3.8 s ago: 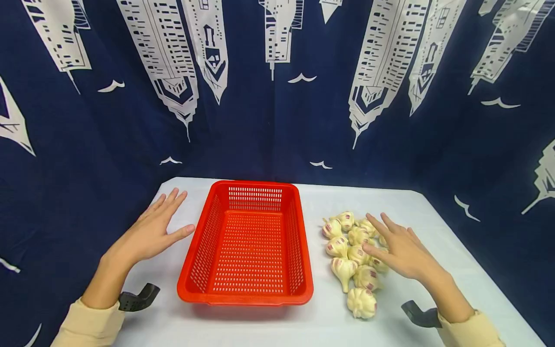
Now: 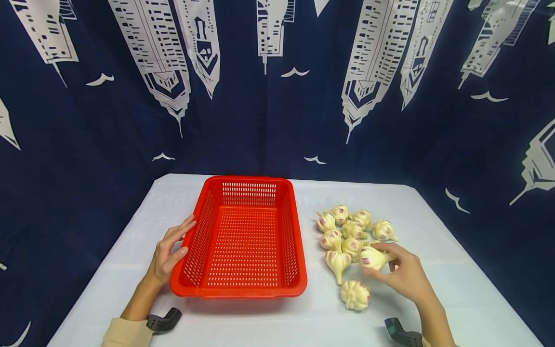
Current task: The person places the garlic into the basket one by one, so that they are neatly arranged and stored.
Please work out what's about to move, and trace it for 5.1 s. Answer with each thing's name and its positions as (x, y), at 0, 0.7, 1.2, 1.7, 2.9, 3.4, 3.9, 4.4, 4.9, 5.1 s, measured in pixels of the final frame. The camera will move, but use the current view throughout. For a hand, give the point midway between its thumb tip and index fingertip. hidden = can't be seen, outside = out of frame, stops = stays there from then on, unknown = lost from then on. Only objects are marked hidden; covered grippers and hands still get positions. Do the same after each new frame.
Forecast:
garlic bulb: (374, 258) (354, 235) (337, 224) (319, 214) (287, 197) (272, 189) (255, 187) (239, 189) (228, 193) (225, 197)
right hand: (373, 258) (355, 238) (339, 226) (321, 213) (291, 202) (276, 194) (260, 191) (244, 194) (233, 195) (230, 199)

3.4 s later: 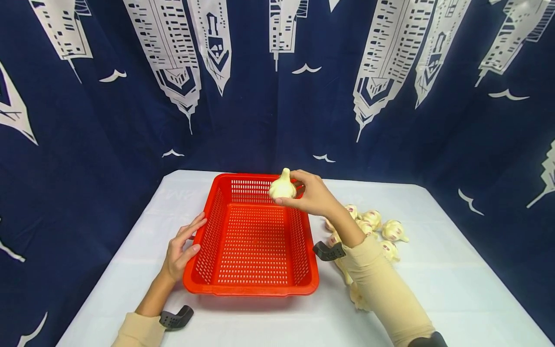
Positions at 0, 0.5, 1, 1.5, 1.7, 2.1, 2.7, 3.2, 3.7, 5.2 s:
garlic bulb: (283, 188) (265, 186) (249, 187) (238, 190) (235, 194) (230, 198) (233, 201) stops
right hand: (286, 193) (270, 189) (253, 192) (242, 193) (239, 197) (236, 201) (239, 204) (238, 198) (242, 187) (279, 187)

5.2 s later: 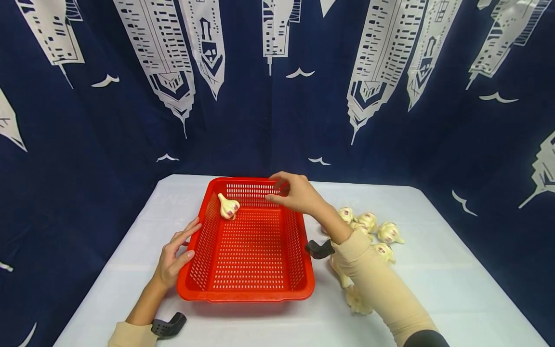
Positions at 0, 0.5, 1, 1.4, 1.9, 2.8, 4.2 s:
garlic bulb: (358, 301) (358, 301) (358, 301) (358, 301) (358, 301) (358, 301) (358, 284)
right hand: (274, 190) (300, 203) (319, 218) (343, 232) (370, 266) (370, 297) (363, 284)

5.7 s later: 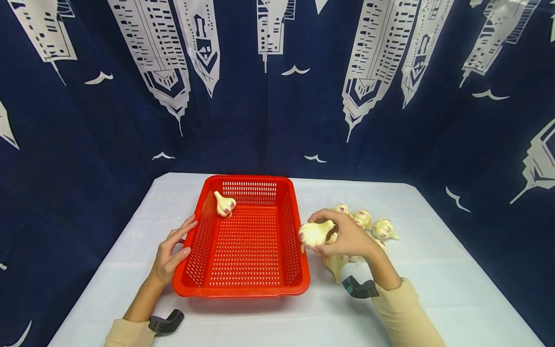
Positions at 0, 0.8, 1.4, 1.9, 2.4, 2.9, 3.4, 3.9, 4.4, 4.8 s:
garlic bulb: (315, 234) (288, 212) (281, 205) (278, 200) (270, 194) (257, 189) (249, 188) (245, 191) (245, 194) (244, 197)
right hand: (318, 237) (293, 213) (287, 206) (284, 201) (276, 195) (263, 191) (254, 188) (251, 191) (250, 193) (250, 195)

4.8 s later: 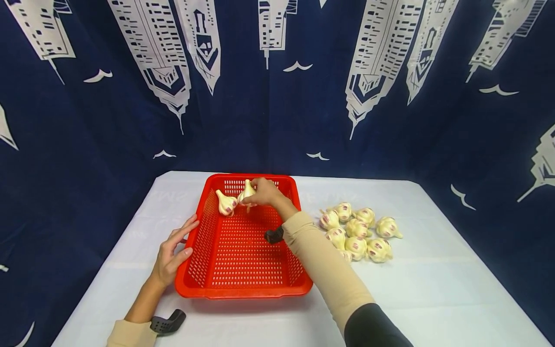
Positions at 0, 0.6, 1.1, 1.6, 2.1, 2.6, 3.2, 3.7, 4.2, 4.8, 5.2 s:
right hand: (252, 194) (253, 206) (253, 204) (252, 202) (257, 192) (257, 179) (265, 172) (277, 181) (292, 191) (313, 206) (329, 218)

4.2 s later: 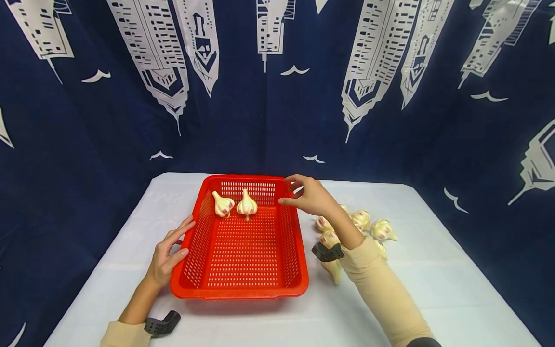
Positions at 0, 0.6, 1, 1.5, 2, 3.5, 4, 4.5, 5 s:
garlic bulb: (333, 266) (333, 266) (333, 266) (333, 266) (333, 266) (334, 265) (333, 266) (333, 268) (342, 258)
right hand: (288, 192) (309, 207) (325, 219) (334, 235) (340, 244) (334, 268) (334, 268) (334, 265) (341, 252)

